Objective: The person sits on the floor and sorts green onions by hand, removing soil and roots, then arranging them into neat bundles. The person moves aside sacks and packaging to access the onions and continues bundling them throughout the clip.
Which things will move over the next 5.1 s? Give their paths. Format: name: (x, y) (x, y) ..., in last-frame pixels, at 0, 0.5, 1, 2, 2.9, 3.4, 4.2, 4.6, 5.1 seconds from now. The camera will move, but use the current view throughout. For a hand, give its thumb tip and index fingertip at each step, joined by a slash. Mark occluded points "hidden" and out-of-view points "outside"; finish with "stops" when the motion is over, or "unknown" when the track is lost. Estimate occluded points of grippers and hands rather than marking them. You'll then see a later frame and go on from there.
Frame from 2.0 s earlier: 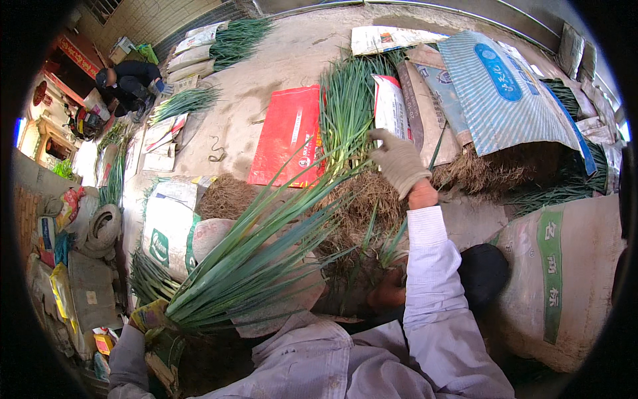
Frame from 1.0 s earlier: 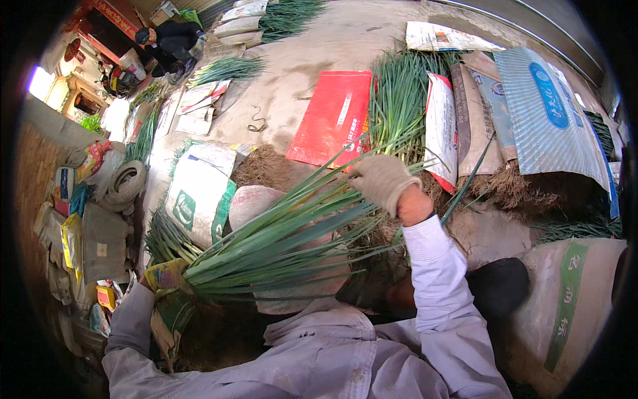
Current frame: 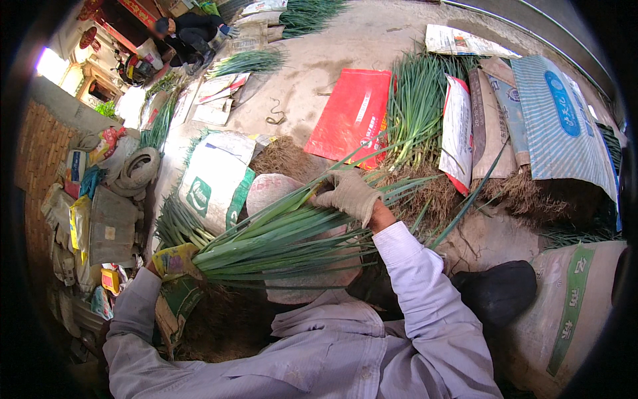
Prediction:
large bunch of green onions: (264, 242) (269, 241) (270, 239) (269, 240) (270, 239) (237, 196) (252, 232) (256, 222) (260, 223)
left hand: (203, 281)/(205, 261) (203, 281)/(202, 258) (200, 284)/(198, 268) (200, 282)/(200, 263) (198, 278)/(202, 263) (179, 250)/(176, 228) (182, 238)/(192, 216) (198, 227)/(211, 203) (214, 233)/(232, 206)
right hand: (315, 204)/(314, 192) (309, 200)/(312, 196) (414, 148)/(410, 140) (427, 133)/(431, 131) (382, 166)/(385, 165) (412, 228)/(424, 225) (476, 195)/(477, 193) (379, 207)/(373, 201) (300, 225)/(303, 223)

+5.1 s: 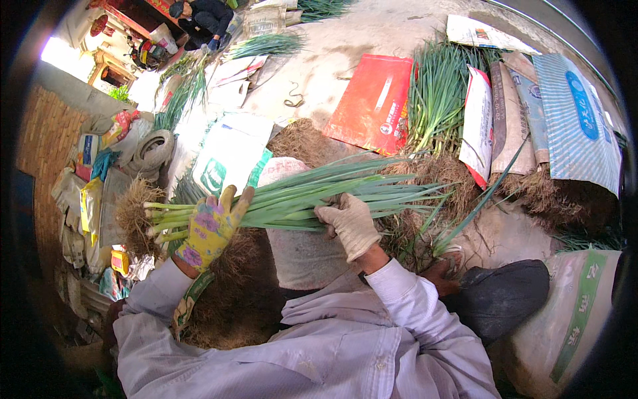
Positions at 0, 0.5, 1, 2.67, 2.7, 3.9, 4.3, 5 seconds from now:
large bunch of green onions: (277, 204) (288, 205) (290, 204) (295, 202) (295, 203) (290, 210) (289, 207) (189, 169)
left hand: (229, 214)/(249, 186) (227, 217)/(247, 189) (229, 219)/(247, 192) (228, 222)/(248, 192) (228, 221)/(248, 192) (203, 227)/(219, 203) (201, 227)/(217, 204) (169, 219)/(162, 192)
right hand: (319, 208)/(322, 206) (388, 192)/(388, 193) (366, 203)/(369, 196) (341, 198)/(346, 196) (341, 197)/(346, 197) (408, 183)/(413, 184) (444, 181)/(447, 184) (446, 218)/(446, 219)

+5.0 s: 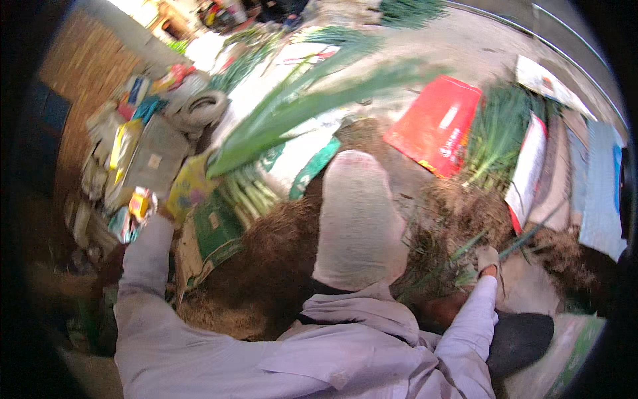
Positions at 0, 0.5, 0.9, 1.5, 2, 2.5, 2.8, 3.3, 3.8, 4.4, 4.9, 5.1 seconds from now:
large bunch of green onions: (254, 135) (176, 159) (246, 177) (247, 179) (244, 182) (247, 182) (251, 165) stops
folded white sack with red ends: (526, 173) (526, 173) (526, 173) (526, 173) (526, 173) (526, 173) (526, 173) (530, 168) (540, 171) (548, 178) (536, 174) (540, 173)
left hand: (217, 179)/(217, 149) (175, 148)/(182, 146) (243, 164)/(248, 164) (253, 175)/(248, 182) (252, 193)/(249, 202) (242, 183)/(236, 183) (295, 138)/(292, 139) (457, 149)/(451, 142) (476, 169)/(472, 163) (484, 197)/(482, 191) (515, 190)/(522, 181) (536, 183)/(544, 176)
right hand: (475, 252)/(475, 253) (469, 260)/(470, 262) (470, 269)/(470, 272) (465, 264)/(466, 266) (461, 260)/(462, 262) (458, 250)/(462, 257) (463, 245)/(466, 245) (500, 197)/(505, 190) (534, 208)/(537, 204) (546, 204)/(551, 199) (515, 212)/(517, 202) (519, 213)/(519, 206)

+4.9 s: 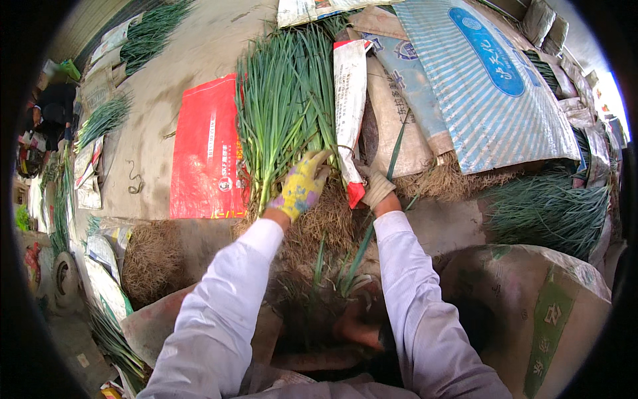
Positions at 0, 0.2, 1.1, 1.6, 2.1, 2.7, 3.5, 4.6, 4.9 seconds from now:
folded white sack with red ends: (350, 115) (352, 114) (349, 129) (343, 133) (342, 128) (352, 127) stops
small bunch of green onions: hidden hidden hidden hidden hidden hidden (306, 139) (287, 134) (283, 143)
left hand: (326, 169)/(329, 151) (351, 138)/(357, 119) (353, 109)/(359, 89) (344, 111)/(341, 105) (338, 106)/(325, 89) (354, 139)/(352, 121) (247, 255)/(246, 241) (263, 310)/(263, 302) (270, 308)/(271, 298)
right hand: (350, 178)/(346, 163) (356, 176)/(352, 166) (369, 190)/(364, 183) (364, 191)/(359, 186) (366, 193)/(360, 189) (366, 211)/(372, 196) (308, 246)/(324, 229) (332, 197)/(337, 185) (317, 221)/(347, 186)

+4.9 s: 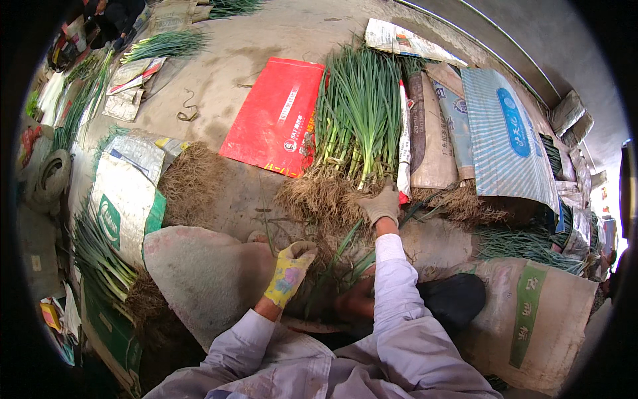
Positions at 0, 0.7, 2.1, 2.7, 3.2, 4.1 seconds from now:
small bunch of green onions: (375, 130) (384, 128) (371, 207) (361, 206) (354, 199) (348, 199)
left hand: (312, 254)/(315, 247) (312, 250)/(312, 238) (313, 260)/(323, 258) (311, 262)/(317, 252) (309, 262)/(313, 257) (309, 251)/(313, 245)
right hand: (362, 201)/(392, 183) (376, 184)/(395, 167) (332, 249)/(339, 234) (343, 237)/(333, 236) (358, 220)/(342, 218) (328, 256)/(325, 252)

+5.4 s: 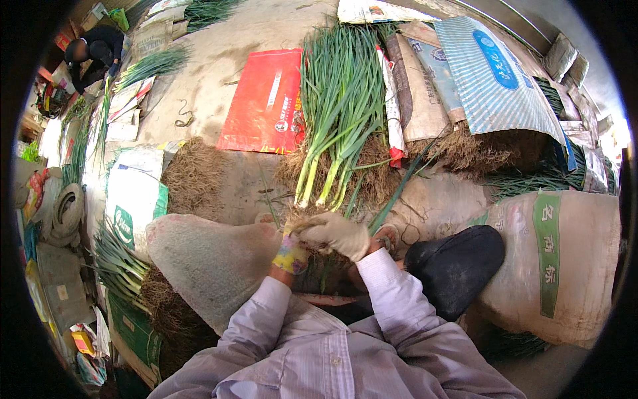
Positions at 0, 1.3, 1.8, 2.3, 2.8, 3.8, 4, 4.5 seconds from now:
left hand: (313, 232)/(316, 223) (324, 231)/(328, 225) (320, 231)/(323, 222) (303, 214)/(313, 208) (306, 215)/(323, 212) (322, 223)/(314, 212) (321, 221)/(317, 210) (313, 220)/(308, 209)
right hand: (308, 233)/(298, 228) (353, 174)/(359, 171) (311, 255)/(313, 249) (324, 222)/(331, 220) (319, 223)/(321, 223) (314, 212)/(323, 210) (315, 209)/(322, 209) (329, 193)/(327, 195)

